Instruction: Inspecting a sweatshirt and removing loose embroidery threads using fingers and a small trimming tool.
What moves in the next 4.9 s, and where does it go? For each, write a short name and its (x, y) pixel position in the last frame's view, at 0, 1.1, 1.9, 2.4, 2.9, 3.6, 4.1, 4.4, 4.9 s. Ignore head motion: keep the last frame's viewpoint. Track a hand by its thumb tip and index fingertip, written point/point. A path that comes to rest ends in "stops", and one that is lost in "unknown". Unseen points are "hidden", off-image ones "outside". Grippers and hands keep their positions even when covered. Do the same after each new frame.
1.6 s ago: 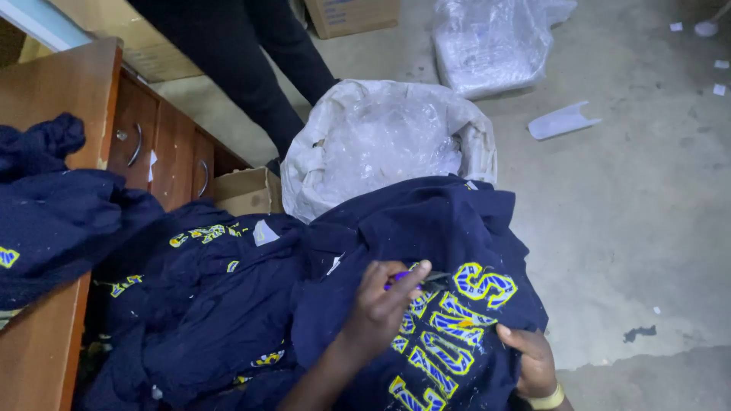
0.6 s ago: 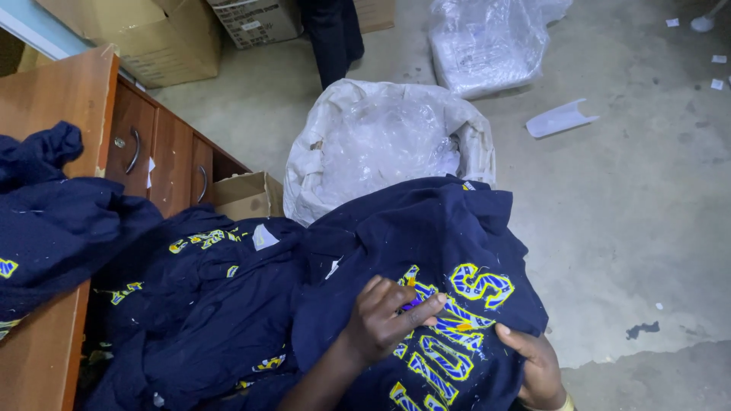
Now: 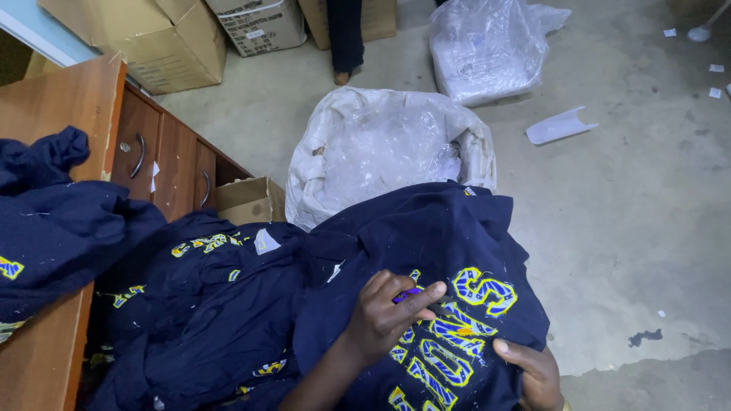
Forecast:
small purple thread snips: (416, 297) (430, 296) (441, 300) (440, 300) (451, 304) (446, 325) (453, 325) (448, 320) (451, 309)
left hand: (432, 313)/(439, 288) (441, 312)/(450, 295) (460, 316)/(471, 294) (457, 315)/(466, 298) (470, 316)/(479, 298) (479, 328)/(478, 304) (474, 341)/(483, 315) (464, 340)/(475, 312) (472, 325)/(477, 301)
right hand: (494, 339)/(478, 298) (496, 337)/(479, 304) (509, 312)/(501, 283) (496, 324)/(499, 292) (495, 332)/(498, 299) (492, 333)/(497, 303) (595, 308)/(513, 289) (520, 304)/(516, 285) (515, 311)/(512, 280)

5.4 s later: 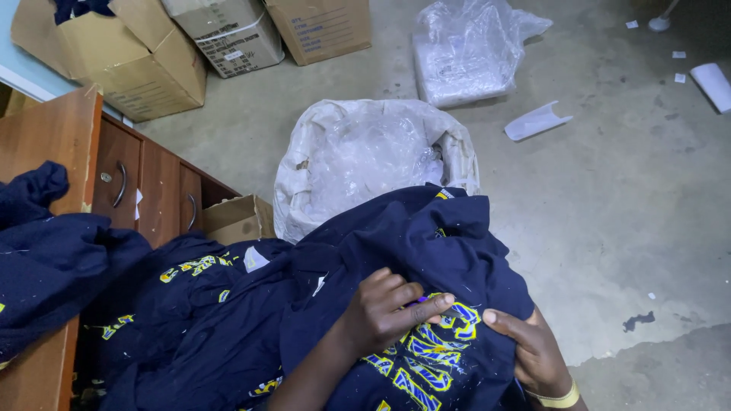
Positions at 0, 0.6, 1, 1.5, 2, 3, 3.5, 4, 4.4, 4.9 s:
small purple thread snips: (427, 300) (428, 299) (435, 301) (439, 355) (441, 348) (437, 334) (420, 328) (416, 323) (414, 324) (394, 328)
left hand: (443, 313)/(452, 295) (444, 312)/(453, 293) (443, 313)/(448, 287) (454, 354)/(431, 328) (451, 347)/(435, 327) (447, 334)/(431, 312) (431, 329)/(418, 305) (426, 326)/(413, 304) (427, 325)/(409, 301) (416, 326)/(399, 298)
right hand: (484, 311)/(478, 278) (483, 310)/(472, 282) (488, 306)/(481, 278) (501, 303)/(479, 289) (507, 317)/(502, 297) (475, 321)/(477, 282) (478, 323)/(462, 300) (476, 336)/(476, 322) (469, 341)/(475, 304) (480, 340)/(467, 300)

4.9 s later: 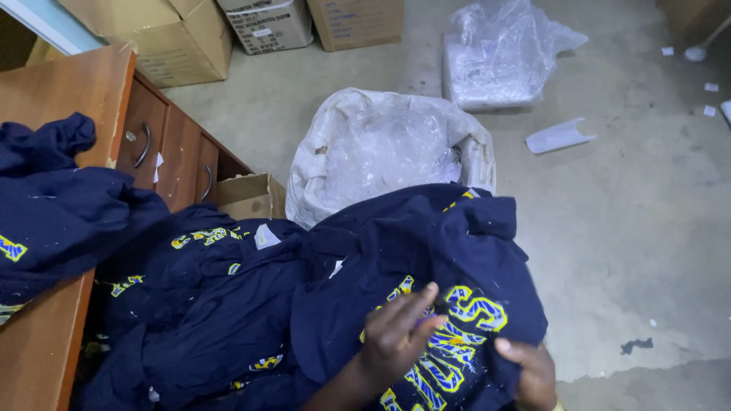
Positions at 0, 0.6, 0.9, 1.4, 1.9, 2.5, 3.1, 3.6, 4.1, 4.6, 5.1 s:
small purple thread snips: (423, 317) (407, 288) (415, 282) (422, 318) (429, 319) (428, 316) (439, 314) (468, 311) (424, 331) (427, 320) (427, 323)
left hand: (444, 317)/(431, 288) (416, 290)/(439, 289) (430, 294)/(436, 278) (437, 318)/(423, 300) (439, 320)/(424, 301) (436, 318)/(427, 298) (450, 321)/(445, 295) (472, 316)/(469, 299) (437, 335)/(437, 315) (444, 330)/(450, 317) (440, 328)/(450, 321)
right hand: (497, 341)/(485, 301) (498, 324)/(462, 295) (504, 329)/(461, 291) (495, 347)/(447, 310) (494, 346)/(455, 301) (482, 346)/(487, 304) (508, 320)/(511, 278) (496, 322)/(513, 286) (473, 340)/(464, 310) (481, 333)/(485, 296) (480, 352)/(478, 331)

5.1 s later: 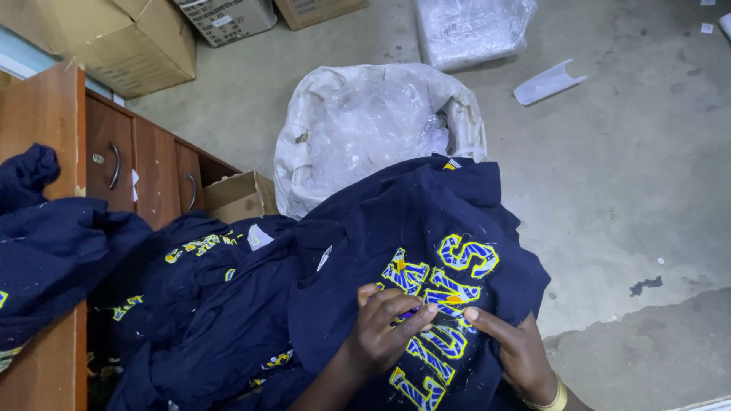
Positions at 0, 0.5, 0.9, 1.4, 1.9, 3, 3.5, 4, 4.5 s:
small purple thread snips: (411, 313) (400, 307) (407, 315) (400, 317) (399, 312) (400, 315) (401, 313) (406, 341) (408, 339)
left hand: (427, 315)/(433, 308) (402, 307)/(408, 294) (414, 322)/(417, 304) (411, 321)/(403, 306) (407, 311)/(405, 303) (404, 314)/(407, 306) (407, 312)/(406, 303) (412, 339)/(402, 323) (424, 341)/(409, 320)
right hand: (475, 329)/(470, 309) (477, 322)/(471, 300) (479, 307)/(459, 294) (475, 348)/(470, 332) (477, 342)/(474, 337) (477, 342)/(474, 337) (475, 338)/(473, 330) (480, 347)/(479, 321) (480, 339)/(476, 318)

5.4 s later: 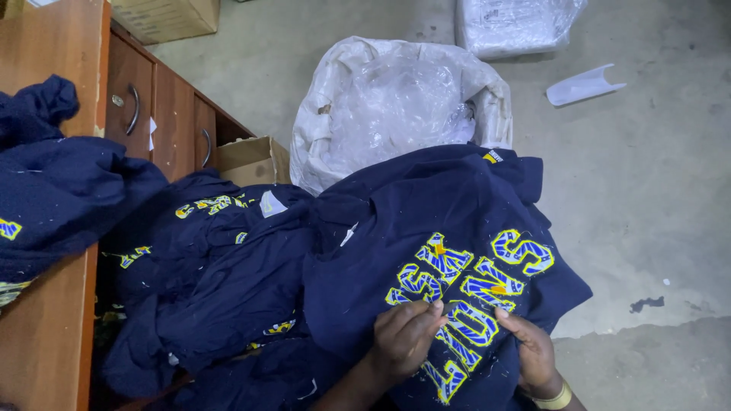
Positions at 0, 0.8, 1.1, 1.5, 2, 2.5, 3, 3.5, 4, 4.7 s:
small purple thread snips: (435, 321) (457, 365) (426, 336) (430, 327) (441, 337) (433, 336) (433, 331) (430, 319) (426, 321) (429, 306)
left hand: (445, 318)/(439, 305) (467, 378)/(469, 353) (447, 347)/(449, 324) (441, 326)/(433, 305) (455, 338)/(438, 320) (444, 334)/(427, 322) (446, 330)/(435, 313) (436, 322)/(435, 306) (433, 331)/(435, 309) (434, 310)/(431, 296)
right hand: (500, 325)/(494, 307) (537, 289)/(496, 271) (494, 324)/(490, 302) (502, 288)/(497, 274) (494, 313)/(499, 286) (499, 295)/(493, 279) (496, 317)/(500, 290) (501, 288)/(474, 277) (500, 286)/(471, 275) (481, 336)/(476, 311)

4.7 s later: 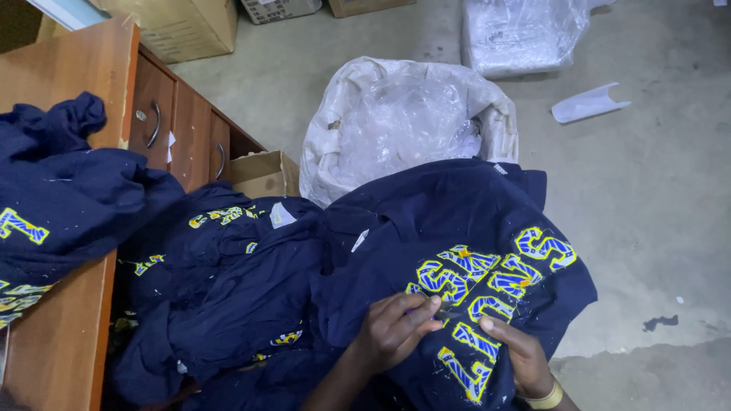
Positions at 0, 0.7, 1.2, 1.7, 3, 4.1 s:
small purple thread snips: (435, 314) (443, 325) (441, 328) (426, 333) (423, 332) (478, 390)
left hand: (440, 318)/(437, 303) (450, 328)/(442, 311) (446, 334)/(438, 319) (433, 338)/(425, 323) (428, 344)/(429, 322) outside/(509, 376)
right hand: (488, 347)/(483, 322) (489, 319)/(470, 302) (491, 319)/(466, 298) (501, 321)/(480, 298) (499, 311)/(482, 297) (533, 326)/(523, 307)

